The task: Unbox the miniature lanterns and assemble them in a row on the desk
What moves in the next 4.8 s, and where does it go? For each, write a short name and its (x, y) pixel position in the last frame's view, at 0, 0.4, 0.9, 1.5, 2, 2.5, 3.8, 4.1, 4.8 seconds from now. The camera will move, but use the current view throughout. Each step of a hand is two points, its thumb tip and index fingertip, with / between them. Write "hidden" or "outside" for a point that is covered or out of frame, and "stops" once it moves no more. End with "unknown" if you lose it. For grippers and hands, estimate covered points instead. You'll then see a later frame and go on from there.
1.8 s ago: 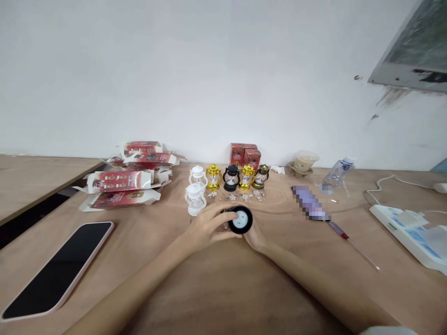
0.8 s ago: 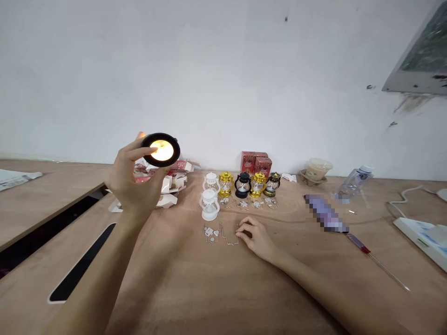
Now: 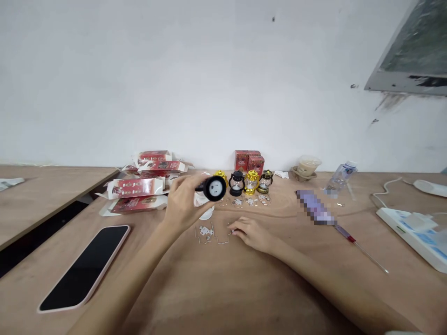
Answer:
black miniature lantern: (213, 188) (225, 178) (222, 177) (233, 184) (232, 181) (231, 179) (226, 174) (223, 176) (187, 159)
left hand: (215, 196)/(209, 176) (231, 190)/(225, 168) (229, 188)/(226, 167) (233, 193)/(237, 174) (237, 193)/(234, 170) (239, 195)/(234, 169) (233, 188)/(229, 165) (225, 188)/(221, 166) (152, 140)/(165, 148)
right hand: (234, 233)/(227, 232) (239, 231)/(233, 237) (245, 174)/(246, 171) (249, 181)/(242, 176) (245, 179)/(245, 170) (247, 179)/(248, 171) (244, 183)/(230, 177) (238, 184)/(237, 158) unknown

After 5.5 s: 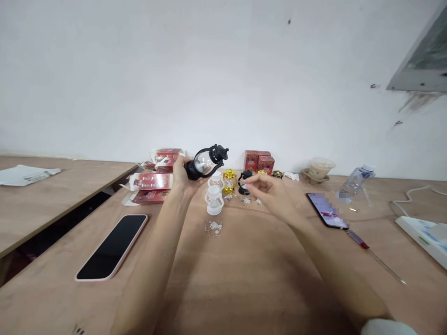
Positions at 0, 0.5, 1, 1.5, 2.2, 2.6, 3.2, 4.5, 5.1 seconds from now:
black miniature lantern: (206, 162) (223, 165) (228, 166) (230, 169) (236, 168) (239, 169) (240, 171) (243, 172) (245, 170)
thin wire lantern handle: (244, 187) (257, 161) (259, 161) (259, 163) (260, 163) (263, 164) (266, 162) (267, 163) (271, 161)
left hand: (192, 159)/(194, 157) (211, 162)/(209, 163) (215, 162)/(214, 164) (219, 163)/(216, 165) (221, 158)/(217, 162) (225, 159)/(221, 161) (227, 161)/(224, 165) (246, 166)/(228, 165) (248, 168)/(230, 164)
right hand: (248, 187)/(245, 187) (261, 156)/(264, 160) (263, 156)/(266, 159) (263, 157)/(266, 160) (259, 165)/(262, 167) (263, 174)/(261, 168) (266, 166)/(266, 164) (270, 159)/(267, 162) (277, 156)/(270, 161)

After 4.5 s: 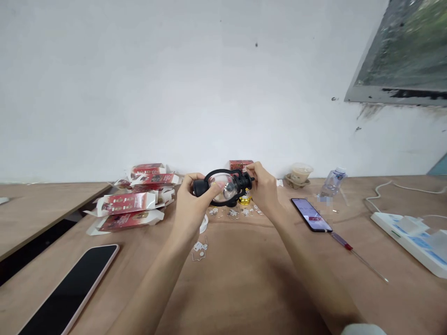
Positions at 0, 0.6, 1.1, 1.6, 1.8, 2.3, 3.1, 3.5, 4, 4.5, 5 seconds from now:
black miniature lantern: (223, 187) (224, 186) (224, 187) (225, 187) (225, 187) (189, 172) (227, 187) (247, 187) (232, 219) (233, 218) (231, 222)
left hand: (223, 182)/(206, 182) (225, 184)/(207, 180) (226, 184)/(206, 180) (227, 188)/(208, 181) (227, 189)/(209, 181) (201, 175)/(178, 166) (219, 186)/(213, 188) (244, 201)/(239, 195) (223, 246)/(227, 241) (229, 233)/(229, 238) (192, 236)/(191, 231)
right hand: (250, 171)/(247, 175) (255, 168)/(249, 173) (256, 170)/(249, 171) (253, 175)/(248, 178) (248, 176)/(247, 177) (242, 197)/(246, 201) (232, 206)/(244, 176) (246, 200)/(256, 171) (228, 234)/(230, 210) (228, 232)/(228, 209) (234, 236)/(232, 208)

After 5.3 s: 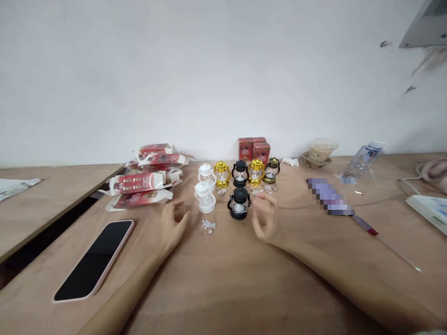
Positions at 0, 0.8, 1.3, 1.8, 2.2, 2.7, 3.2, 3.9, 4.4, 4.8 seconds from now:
white miniature lantern: (205, 197) (204, 198) (178, 214) (174, 209) (183, 213) (182, 209) (186, 211) (188, 211) (187, 210) (184, 207)
left hand: (188, 209)/(185, 204) (198, 223)/(199, 219) (201, 225)/(194, 209) (183, 210)/(175, 199) (185, 213)/(180, 199) (184, 214)/(178, 199) (188, 214)/(181, 198) (191, 214)/(184, 199) (189, 214)/(183, 199) (189, 213)/(172, 197)
right hand: (252, 219)/(246, 205) (197, 197)/(194, 188) (194, 199)/(188, 193) (201, 222)/(198, 211) (210, 211)/(205, 209) (206, 214)/(203, 209) (203, 219)/(202, 220) (192, 210)/(190, 212) (190, 209)/(179, 212) (209, 221)/(204, 223)

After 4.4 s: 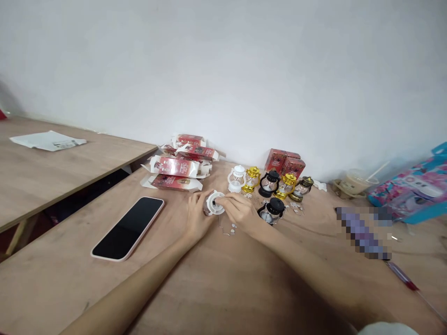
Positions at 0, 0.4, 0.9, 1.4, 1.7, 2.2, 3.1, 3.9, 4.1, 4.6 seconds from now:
left hand: (217, 208)/(213, 192) (217, 207)/(204, 187) (218, 210)/(213, 195) (221, 211)/(215, 197) (221, 211)/(215, 197) (220, 210)/(214, 196) (217, 210)/(214, 196) (216, 208)/(213, 193) (215, 207)/(213, 194) (209, 203)/(218, 193)
right hand: (226, 204)/(215, 203) (237, 220)/(231, 221) (237, 226)/(232, 228) (232, 215)/(229, 214) (222, 201)/(220, 205) (225, 204)/(220, 205) (224, 203)/(217, 204) (224, 206)/(218, 208) (228, 208)/(222, 209) (231, 218)/(225, 215)

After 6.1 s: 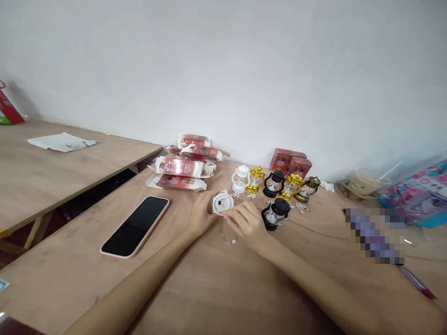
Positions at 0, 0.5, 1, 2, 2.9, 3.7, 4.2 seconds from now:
right hand: (226, 218)/(224, 220) (231, 210)/(228, 210) (237, 243)/(234, 240) (231, 206)/(229, 209) (235, 218)/(233, 219) (234, 211)/(225, 200) (242, 227)/(235, 225)

